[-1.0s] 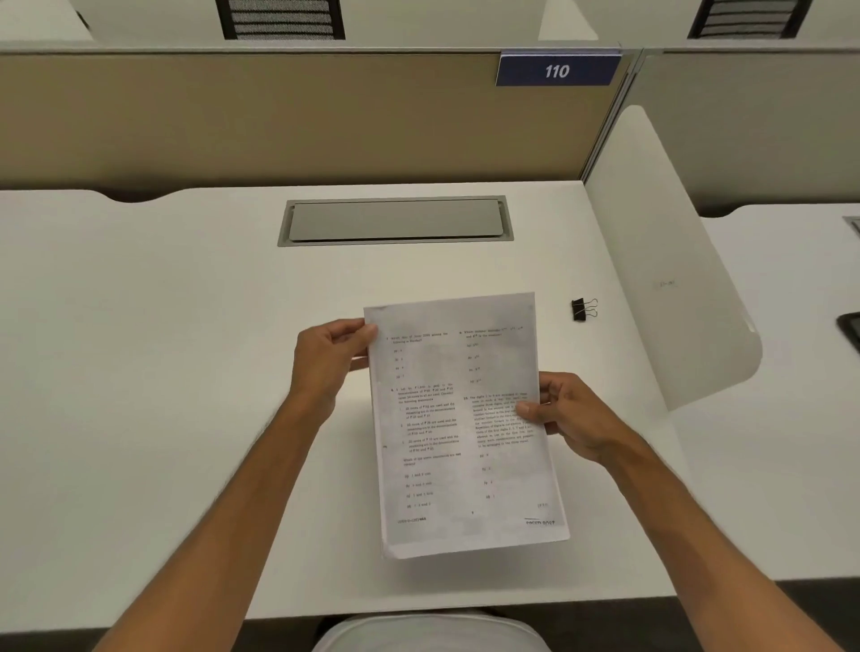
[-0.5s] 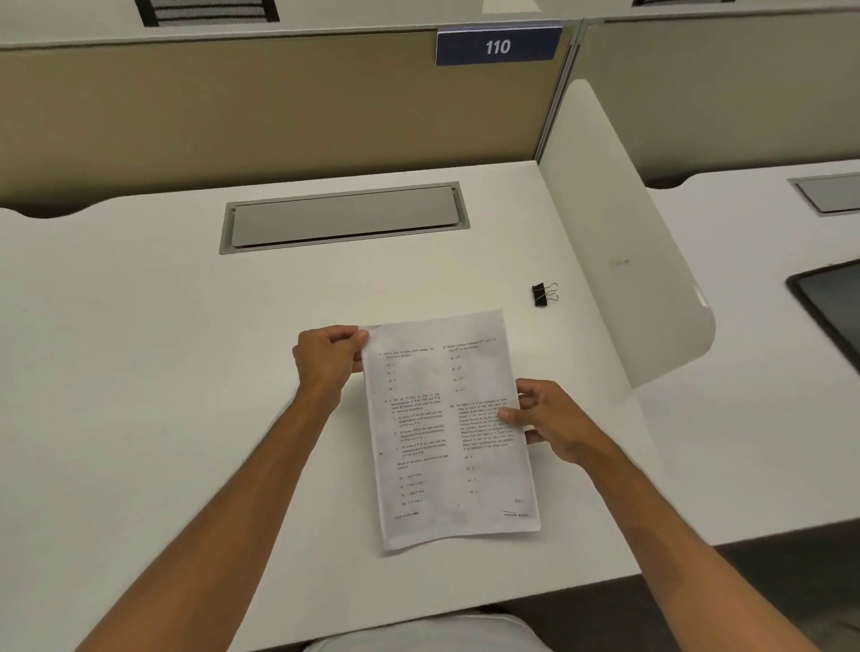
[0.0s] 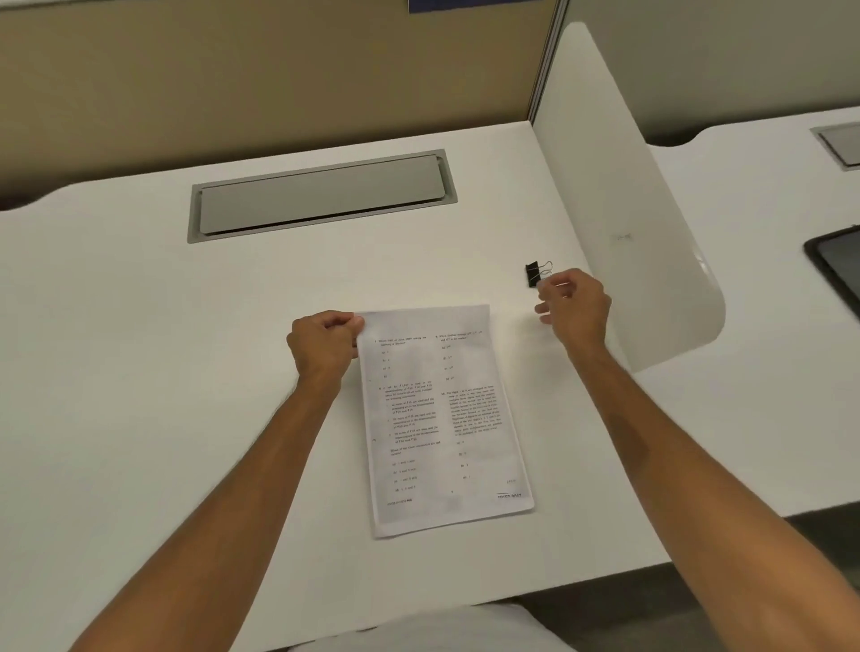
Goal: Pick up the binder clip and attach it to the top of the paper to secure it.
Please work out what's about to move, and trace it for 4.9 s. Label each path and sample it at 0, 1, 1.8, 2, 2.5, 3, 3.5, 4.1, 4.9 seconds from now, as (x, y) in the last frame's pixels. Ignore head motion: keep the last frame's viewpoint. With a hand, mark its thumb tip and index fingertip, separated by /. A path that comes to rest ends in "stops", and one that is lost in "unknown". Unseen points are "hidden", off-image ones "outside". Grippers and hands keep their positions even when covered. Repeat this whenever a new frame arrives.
stack of printed papers: (439, 417) (444, 412) (440, 409) (438, 410) (440, 409) (437, 409) (434, 376) (514, 303) (518, 285)
black binder clip: (535, 274) (476, 273) (391, 309) (388, 311) (387, 312) (379, 313) (342, 291) (430, 218) (461, 210)
left hand: (359, 322)/(355, 318) (368, 323)/(362, 319) (375, 318)/(378, 314) (375, 315)/(367, 318) (373, 321)/(360, 322) (373, 354)/(372, 344) (356, 336)/(352, 326) (439, 314)/(440, 305) (465, 287)/(461, 279)
right hand: (545, 287)/(545, 291) (482, 275)/(490, 254) (404, 305)/(396, 281) (396, 308)/(391, 283) (393, 309)/(386, 284) (439, 273)/(447, 250) (511, 389)/(505, 387) (581, 311)/(575, 304) (592, 301)/(584, 295)

